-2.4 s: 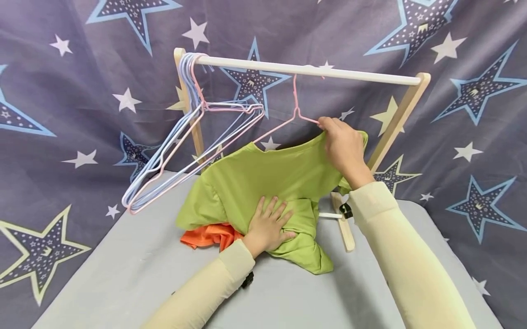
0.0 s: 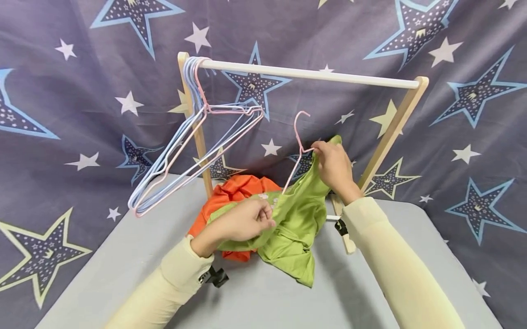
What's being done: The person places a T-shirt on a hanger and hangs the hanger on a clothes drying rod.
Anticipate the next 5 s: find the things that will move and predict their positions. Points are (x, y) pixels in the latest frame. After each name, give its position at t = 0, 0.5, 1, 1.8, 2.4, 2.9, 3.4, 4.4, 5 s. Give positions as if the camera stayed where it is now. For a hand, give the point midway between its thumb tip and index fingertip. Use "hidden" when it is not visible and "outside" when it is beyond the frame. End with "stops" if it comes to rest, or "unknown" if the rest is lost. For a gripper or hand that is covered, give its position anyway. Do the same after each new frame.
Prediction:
green T-shirt: (292, 219) (300, 223) (297, 221) (300, 229) (336, 235) (348, 233) (368, 224) (355, 232) (354, 230)
pink wire hanger: (301, 152) (315, 156) (315, 161) (337, 143) (370, 117) (384, 102) (401, 92) (394, 111) (390, 131)
left hand: (265, 222) (285, 231) (299, 234) (277, 208) (213, 169) (212, 188) (205, 171) stops
right hand: (307, 148) (308, 150) (302, 174) (321, 166) (357, 137) (372, 122) (387, 112) (378, 129) (379, 149)

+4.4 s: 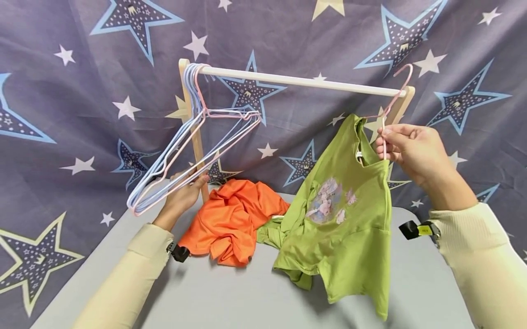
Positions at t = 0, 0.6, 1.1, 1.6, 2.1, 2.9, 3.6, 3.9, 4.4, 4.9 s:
pink wire hanger: (385, 116) (381, 136) stops
bunch of light blue hangers: (188, 146) (188, 146) (188, 146) (188, 146) (188, 146) (188, 146) (188, 146) (188, 146) (189, 155) (192, 157)
right hand: (369, 132) (371, 152) (377, 152) (344, 126) (288, 138) (257, 192) (254, 205) stops

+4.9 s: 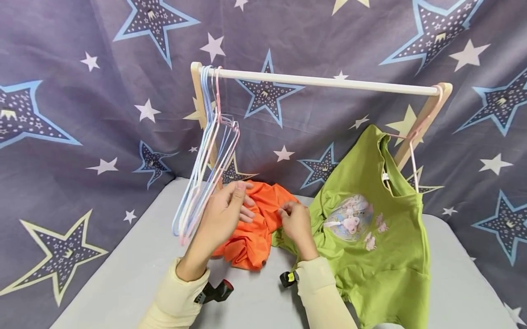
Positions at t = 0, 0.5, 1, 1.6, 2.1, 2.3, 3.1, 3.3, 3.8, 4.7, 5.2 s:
pink wire hanger: (220, 119) (222, 115) (222, 117) (229, 116) (237, 113) (246, 112) (264, 143) (264, 149) (263, 152) (257, 151) (257, 152)
bunch of light blue hangers: (206, 160) (205, 148) stops
left hand: (243, 184) (219, 163) (189, 145) (202, 154) (208, 150) (215, 150) (233, 177) (232, 183) stops
right hand: (273, 209) (273, 210) (273, 209) (274, 210) (274, 210) (275, 210) (302, 215) (297, 212) (266, 197) (275, 191) (271, 191)

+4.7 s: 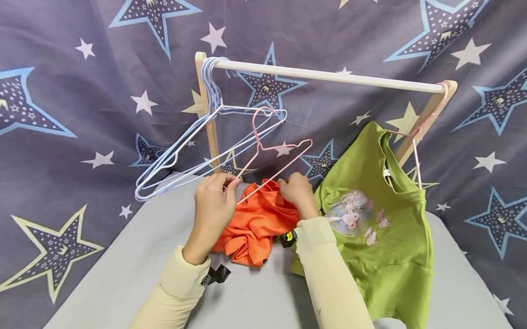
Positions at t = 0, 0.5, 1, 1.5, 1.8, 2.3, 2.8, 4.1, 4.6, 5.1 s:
orange T-shirt: (257, 219) (255, 221) (258, 217) (264, 213) (267, 209) (267, 207) (270, 203) (264, 204) stops
right hand: (276, 188) (271, 187) (281, 176) (305, 156) (307, 150) (304, 141) (294, 133) (265, 145) (272, 145) (257, 151)

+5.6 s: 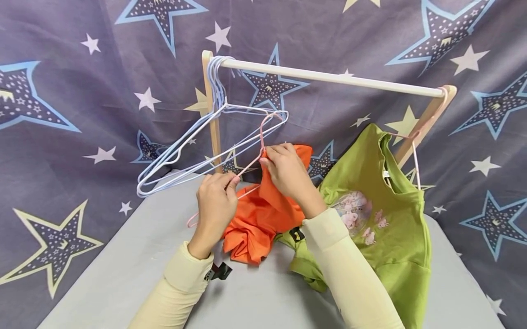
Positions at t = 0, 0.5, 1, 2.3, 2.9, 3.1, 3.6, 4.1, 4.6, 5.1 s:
orange T-shirt: (265, 210) (267, 209) (268, 205) (271, 204) (266, 197) (265, 197) (264, 197) (262, 198) (262, 201) (261, 203)
pink wire hanger: (263, 151) (263, 151) (277, 146) (299, 136) (309, 134) (308, 134) (312, 137) (310, 138) (304, 142) (287, 143)
left hand: (233, 177) (234, 181) (224, 202) (253, 197) (228, 185) (220, 179) (205, 180) (210, 174) (222, 176) (235, 171)
right hand: (256, 156) (263, 158) (277, 151) (292, 142) (300, 140) (301, 141) (304, 143) (305, 146) (299, 148) (284, 148)

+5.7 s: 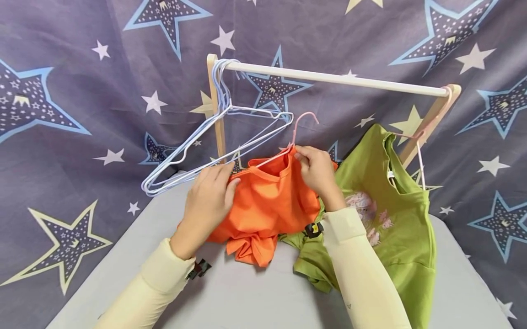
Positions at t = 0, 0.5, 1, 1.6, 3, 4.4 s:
orange T-shirt: (263, 204) (263, 199) (264, 201) (260, 200) (261, 196) (261, 192)
pink wire hanger: (293, 144) (295, 139) (289, 142) (275, 140) (284, 127) (284, 127)
left hand: (230, 172) (226, 175) (240, 168) (228, 165) (206, 173) (219, 160)
right hand: (288, 151) (291, 145) (283, 148) (293, 152) (313, 144) (308, 138)

